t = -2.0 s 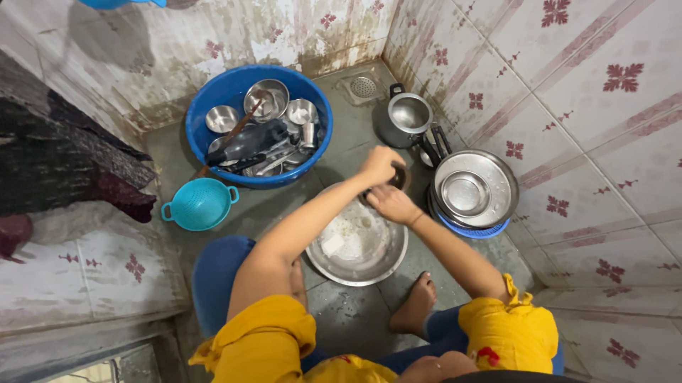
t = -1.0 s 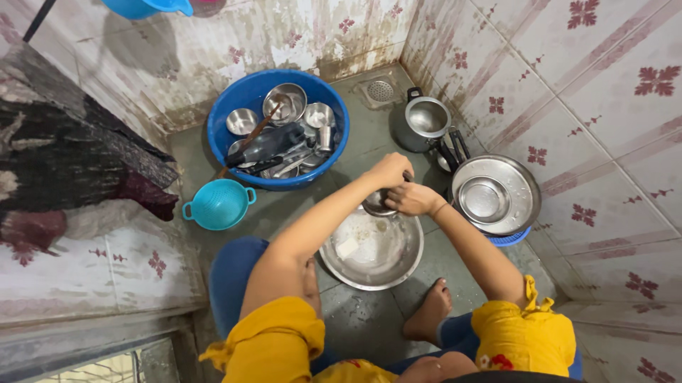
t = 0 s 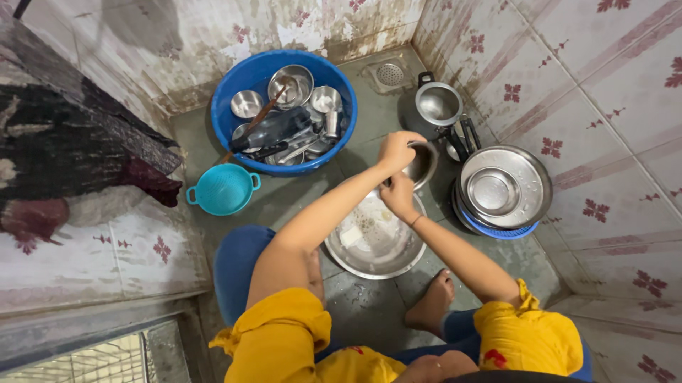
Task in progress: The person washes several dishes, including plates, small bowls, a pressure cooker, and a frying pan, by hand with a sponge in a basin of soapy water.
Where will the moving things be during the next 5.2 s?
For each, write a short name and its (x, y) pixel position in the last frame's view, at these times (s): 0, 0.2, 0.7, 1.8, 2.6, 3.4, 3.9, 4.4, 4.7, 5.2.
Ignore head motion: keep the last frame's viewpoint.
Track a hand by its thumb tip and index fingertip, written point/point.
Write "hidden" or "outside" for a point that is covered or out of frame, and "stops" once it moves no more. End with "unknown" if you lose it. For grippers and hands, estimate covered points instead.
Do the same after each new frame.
round steel pot: (417, 163) (395, 182) (415, 156) (404, 164) (410, 184) (412, 184) (420, 161) (407, 159) (419, 162) (416, 160)
dark scrubbing sponge: (387, 183) (382, 190) (389, 179) hidden hidden hidden hidden (401, 181) hidden hidden
left hand: (410, 149)/(424, 141) (408, 165)/(419, 161) (405, 140)/(418, 129) (404, 123)/(404, 136) (411, 147)/(415, 158) (416, 144)/(414, 160) (399, 132)/(405, 133) (390, 134)/(414, 148) (394, 138)/(418, 150) (391, 136)/(416, 144)
right hand: (379, 183)/(383, 176) (394, 196)/(388, 192) (384, 181)/(386, 161) (430, 141)/(418, 144) (426, 153)/(414, 165) (437, 152)/(422, 161) (458, 155)/(438, 147) (394, 187)/(399, 179) (390, 185)/(406, 153) (388, 183)/(407, 160)

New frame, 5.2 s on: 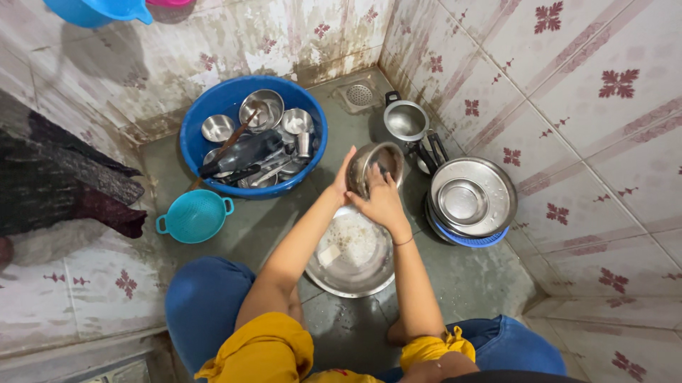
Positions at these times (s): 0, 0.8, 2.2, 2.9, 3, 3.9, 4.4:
round steel pot: (376, 170) (377, 166) (375, 173) (376, 211) (387, 207) (386, 192) (379, 185)
left hand: (352, 147)/(377, 155) (350, 145)/(377, 150) (354, 146)/(380, 156) (387, 171)/(376, 187) (383, 159)/(381, 179) (361, 165)/(375, 175) (358, 159)/(367, 167)
right hand: (349, 195)/(368, 170) (349, 191)/(370, 172) (360, 198)/(371, 172) (383, 187)/(383, 199) (399, 182)/(394, 188) (416, 181)/(396, 178) (405, 178)/(387, 173)

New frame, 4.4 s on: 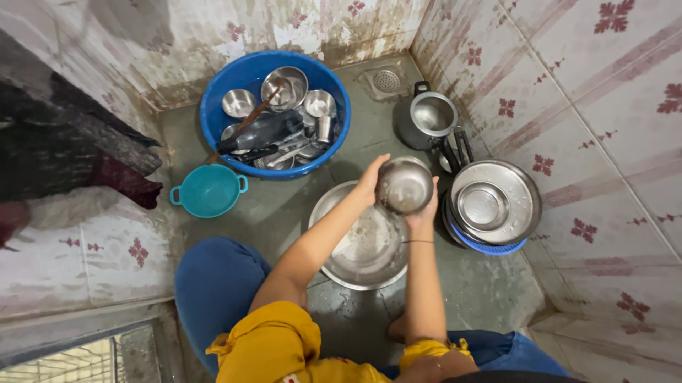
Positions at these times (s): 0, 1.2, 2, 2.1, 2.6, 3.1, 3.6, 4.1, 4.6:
round steel pot: (404, 185) (293, 143) (289, 146) (290, 145) (294, 143) (299, 138) (311, 133) stops
dark scrubbing sponge: hidden (343, 229) (391, 229) (391, 229) (391, 229) (391, 229) (391, 229) (391, 229) (392, 204)
left hand: (388, 156)/(395, 165) (312, 146)/(306, 148) (306, 150)/(300, 151) (306, 148)/(301, 150) (307, 145)/(303, 149) (309, 143)/(306, 147) (413, 183)/(416, 179) (449, 167)/(450, 165) (436, 170)/(437, 170)
right hand: (434, 181)/(415, 174) (339, 240)/(340, 225) (340, 225)/(341, 212) (347, 219)/(348, 211) (348, 222)/(349, 206) (356, 220)/(361, 204) (384, 227)/(402, 216) (395, 205)/(407, 201) (393, 205)/(401, 195)

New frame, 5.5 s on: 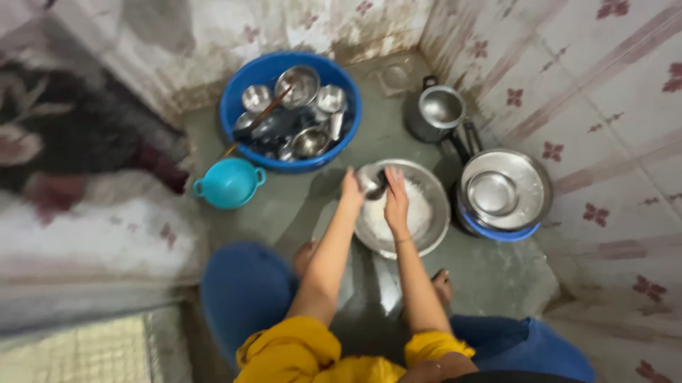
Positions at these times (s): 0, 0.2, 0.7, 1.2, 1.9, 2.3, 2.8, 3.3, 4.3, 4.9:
dark scrubbing sponge: (384, 179) (380, 191) (368, 230) (392, 217) (380, 241) (409, 229) (357, 231) (362, 219) (368, 202) (376, 194)
small steel bowl: (370, 181) (368, 196) (372, 227) (385, 222) (378, 248) (371, 234) (362, 217) (366, 215) (385, 190) (440, 171)
left hand: (349, 162)/(361, 164) (368, 178)/(381, 179) (364, 205)/(377, 203) (377, 203)/(382, 220) (369, 219)/(379, 219) (348, 227)/(352, 226) (349, 199)/(362, 207) (350, 200)/(368, 204) (393, 168)/(410, 170) (426, 158)/(440, 149)
right hand: (388, 188)/(386, 173) (371, 197)/(372, 177) (373, 228)/(376, 205) (396, 216)/(393, 205) (372, 255)/(378, 252) (392, 247)/(396, 245) (355, 237)/(349, 223) (373, 225)/(361, 210) (381, 228)/(371, 207) (397, 189)/(399, 184)

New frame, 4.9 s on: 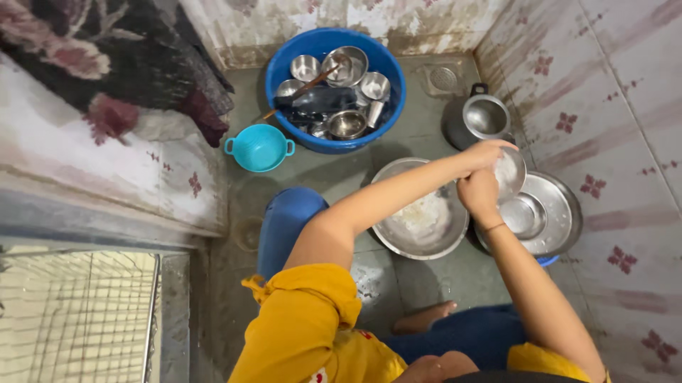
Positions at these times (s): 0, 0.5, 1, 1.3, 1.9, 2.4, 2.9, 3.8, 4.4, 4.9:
dark scrubbing sponge: (440, 166) (445, 166) (441, 168) (450, 167) (468, 164) hidden hidden hidden (552, 125) (446, 192)
small steel bowl: (505, 173) (469, 173) (460, 178) (464, 180) (458, 169) (483, 177) (483, 175) (487, 170) (521, 145) (413, 107)
left hand: (500, 155)/(518, 151) (475, 156)/(485, 158) (480, 151)/(483, 168) (484, 161)/(489, 169) (470, 142)/(476, 152) (499, 145)/(486, 166) (493, 133)/(482, 162) (509, 143)/(499, 157) (555, 115)/(567, 97) (415, 70)/(410, 90)
right hand: (463, 172)/(466, 168) (449, 198)/(444, 174) (438, 203)/(436, 184) (438, 201)/(443, 182) (457, 179)/(461, 171) (511, 156)/(499, 179) (521, 145)/(512, 170) (511, 145)/(499, 158) (569, 117)/(546, 122) (458, 165)/(452, 185)

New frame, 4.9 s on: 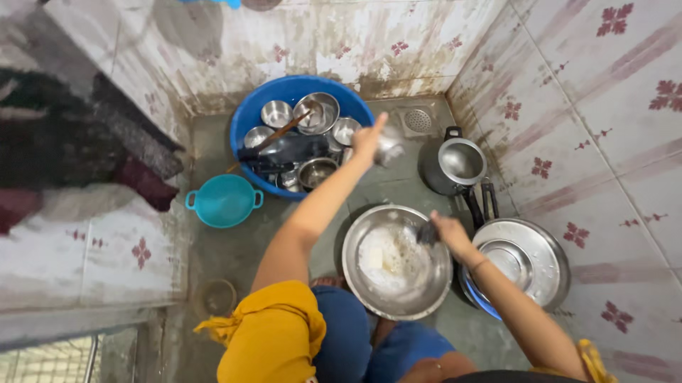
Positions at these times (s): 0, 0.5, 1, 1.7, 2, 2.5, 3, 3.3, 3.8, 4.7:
dark scrubbing sponge: (426, 232) (381, 266) (383, 266) (398, 258) (419, 257) (403, 280) stops
small steel bowl: (387, 147) (352, 144) (346, 162) stops
turquoise plastic colander: (225, 200) (225, 200) (225, 200) (226, 192) (255, 229) (372, 224) (412, 146) (406, 158) stops
shiny shallow steel bowl: (346, 131) (346, 131) (346, 131) (346, 131) (346, 131) (346, 131) (350, 127) (348, 127) (348, 129) (352, 144)
left hand: (384, 120)/(381, 138) (361, 136)/(357, 139) (340, 150)/(342, 153) (249, 211)/(239, 201) (269, 223)/(269, 225) (358, 197)/(357, 201) (355, 118)/(340, 118) (343, 123)/(340, 121) (343, 122)/(348, 104) (341, 120)/(349, 100)
right hand: (435, 214)/(430, 233) (378, 248)/(383, 258) (385, 247)/(389, 254) (403, 256)/(393, 242) (417, 251)/(419, 252) (404, 229)/(393, 225) (436, 152)/(424, 150) (429, 155)/(418, 155) (412, 160)/(408, 159) (422, 162)/(414, 159)

